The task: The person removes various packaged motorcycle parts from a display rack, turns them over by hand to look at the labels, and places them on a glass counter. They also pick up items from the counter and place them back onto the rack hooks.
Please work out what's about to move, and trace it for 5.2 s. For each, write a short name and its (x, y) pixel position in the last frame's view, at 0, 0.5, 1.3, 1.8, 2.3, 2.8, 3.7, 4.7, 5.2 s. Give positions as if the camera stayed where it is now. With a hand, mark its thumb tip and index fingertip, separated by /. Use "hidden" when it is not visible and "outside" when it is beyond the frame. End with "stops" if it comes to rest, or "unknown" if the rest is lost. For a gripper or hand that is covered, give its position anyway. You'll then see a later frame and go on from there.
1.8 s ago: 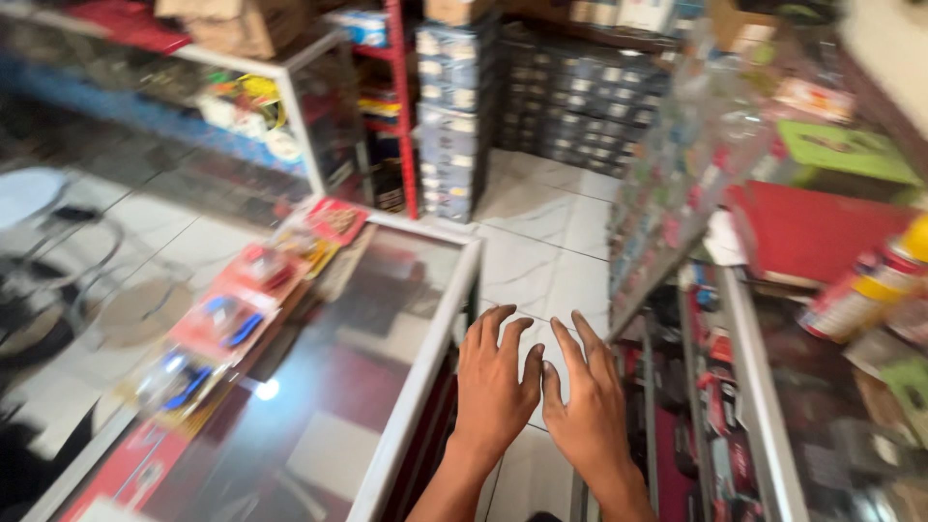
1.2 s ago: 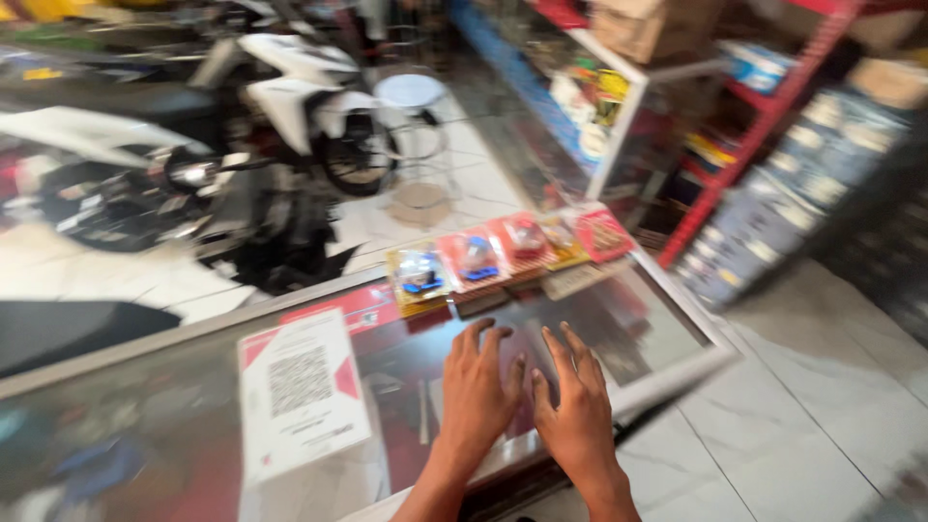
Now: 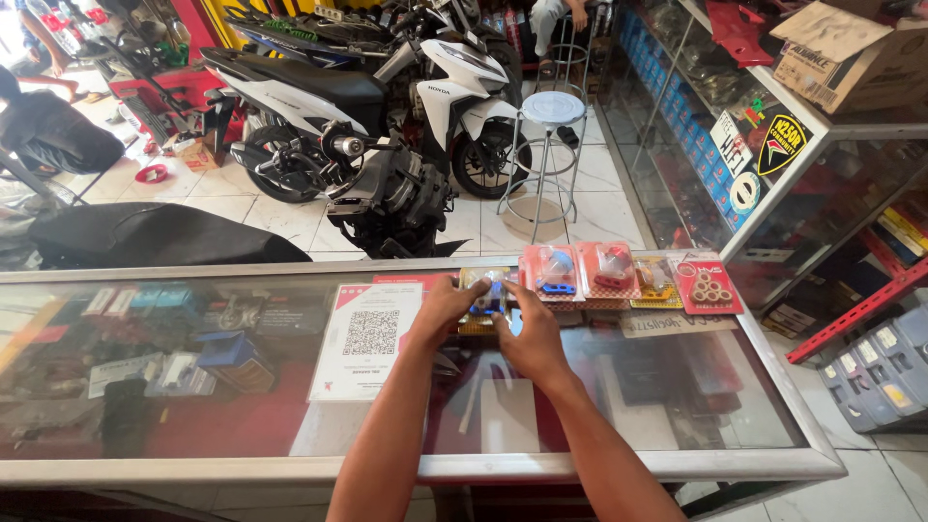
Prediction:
yellow blister pack with blue part: (486, 297) (507, 332) (661, 508) outside outside hidden hidden hidden hidden
left hand: (488, 281)/(473, 293) (501, 337)/(492, 309) (606, 501)/(623, 494) outside outside unknown
right hand: (495, 316)/(505, 281) (502, 355)/(529, 295) outside/(709, 480) outside outside unknown

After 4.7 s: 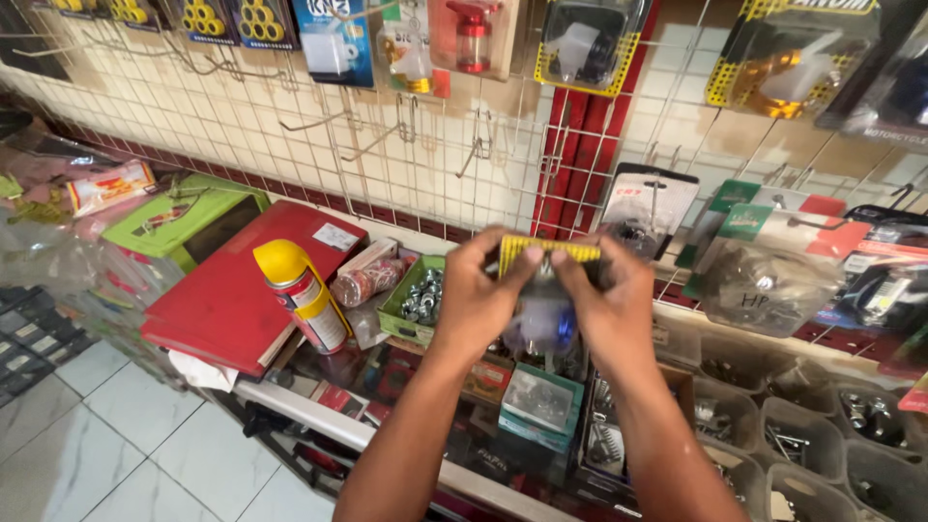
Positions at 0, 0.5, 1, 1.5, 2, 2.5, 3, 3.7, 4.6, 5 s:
yellow blister pack with blue part: (544, 294) (534, 241) (533, 188) (533, 167) (534, 173) (529, 180) (556, 176) stops
left hand: (540, 250)/(535, 250) (530, 196)/(532, 196) (534, 161)/(529, 169) (533, 147)/(521, 137) (522, 162)/(506, 148) (489, 191)/(475, 178) (475, 262)/(465, 238) (437, 442)/(424, 409) outside unknown
right hand: (558, 256)/(558, 261) (552, 201)/(545, 200) (544, 192)/(577, 155) (510, 219)/(540, 160) (522, 218)/(537, 168) (508, 225)/(530, 169) (493, 285)/(503, 233) (459, 454)/(440, 401) outside unknown

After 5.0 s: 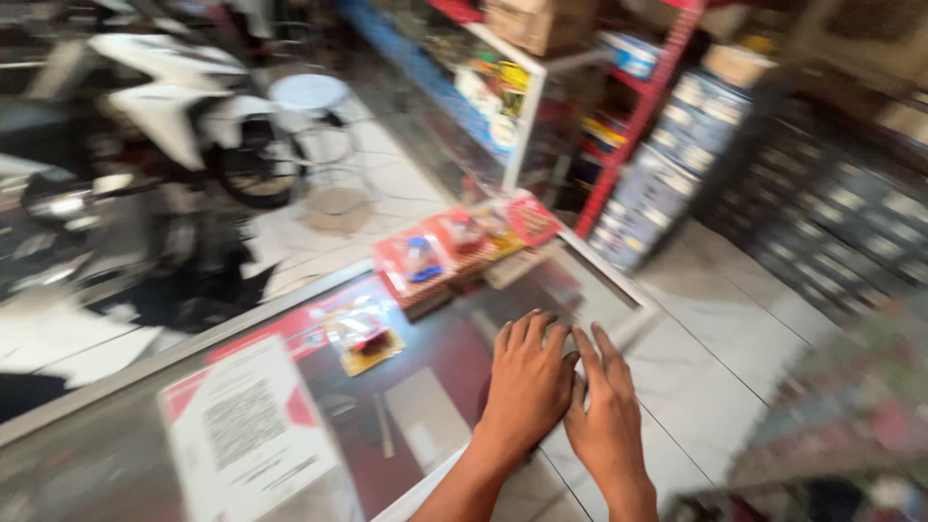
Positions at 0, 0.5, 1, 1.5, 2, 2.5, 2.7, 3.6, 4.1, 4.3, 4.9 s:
yellow blister pack with red part: (362, 336) (362, 336) (351, 320) (366, 313) (449, 315) (614, 386) (694, 421) outside outside outside hidden
left hand: (569, 358)/(566, 326) (366, 338)/(339, 331) (359, 311)/(308, 330) (365, 308)/(335, 321) (454, 345)/(414, 312) (614, 420)/(589, 354) (699, 468)/(692, 398) outside outside outside unknown
right hand: (576, 378)/(578, 328) (410, 359)/(400, 317) (374, 357)/(367, 312) (385, 350)/(379, 318) (467, 322)/(490, 267) (619, 372)/(633, 348) (735, 413)/(742, 403) outside outside outside unknown

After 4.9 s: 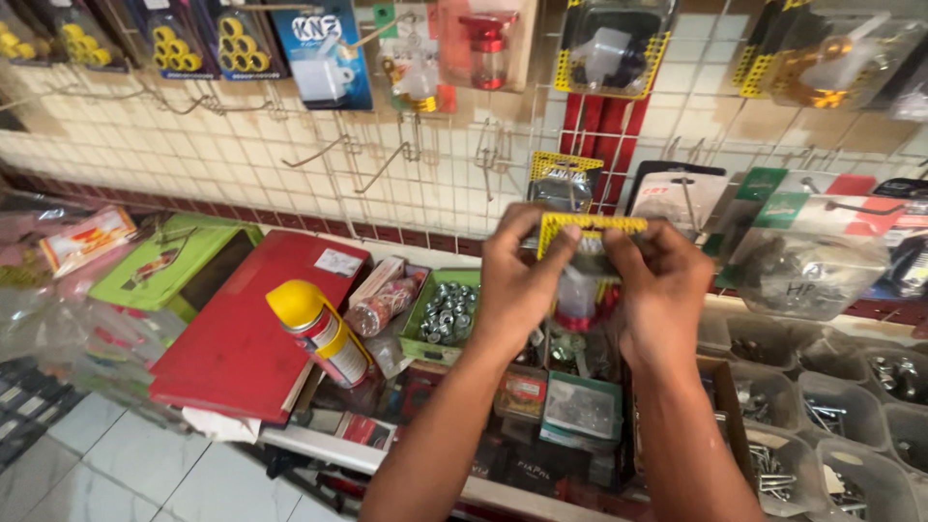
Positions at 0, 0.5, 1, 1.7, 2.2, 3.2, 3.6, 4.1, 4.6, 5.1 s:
yellow blister pack with red part: (587, 268) (567, 210) (572, 189) (572, 191) (572, 199) hidden hidden hidden hidden hidden
left hand: (575, 229)/(570, 218) (558, 179)/(555, 175) (564, 169)/(535, 155) (550, 197)/(523, 174) (514, 300)/(486, 267) outside unknown
right hand: (614, 234)/(615, 238) (588, 190)/(599, 183) (557, 225)/(618, 165) (558, 242)/(610, 182) (527, 344)/(540, 281) outside unknown

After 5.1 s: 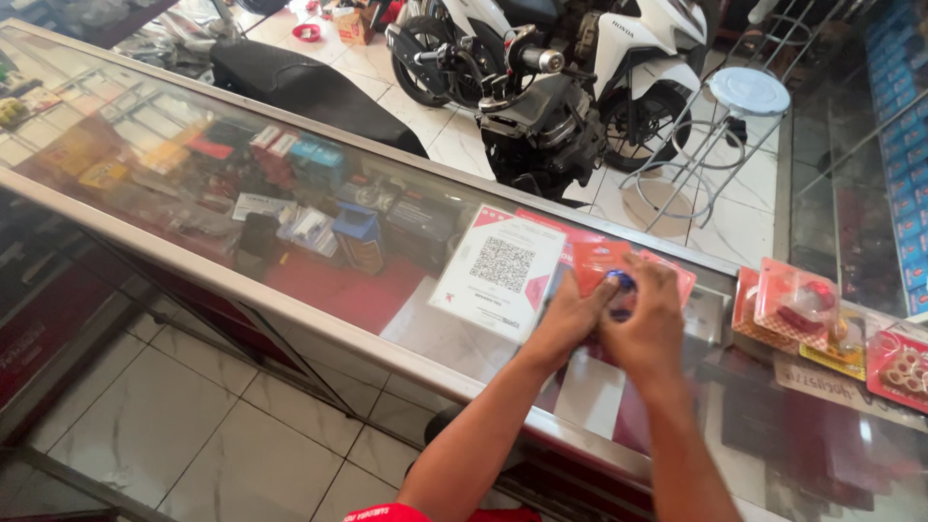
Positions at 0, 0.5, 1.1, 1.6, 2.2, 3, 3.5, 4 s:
orange blister pack with blue part: (609, 278) (572, 279) (572, 293) (583, 316) outside outside outside hidden
orange blister pack with blue part: (670, 280) (776, 364) stops
left hand: (615, 282)/(613, 277) (566, 305)/(553, 262) (564, 260)/(566, 268) (582, 276)/(582, 283) outside outside unknown
right hand: (602, 290)/(626, 252) (536, 324)/(606, 251) (542, 314)/(580, 270) (555, 341)/(615, 302) outside outside unknown

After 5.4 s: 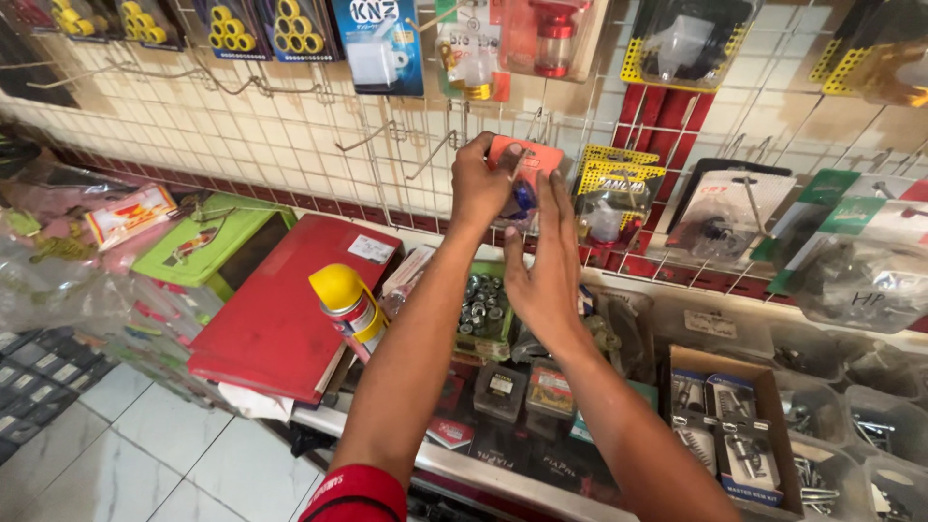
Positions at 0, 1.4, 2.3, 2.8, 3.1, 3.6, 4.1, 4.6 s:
left hand: (516, 147)/(505, 156) (496, 283)/(470, 250) outside outside unknown
right hand: (513, 230)/(542, 175) (514, 328)/(512, 275) outside outside unknown

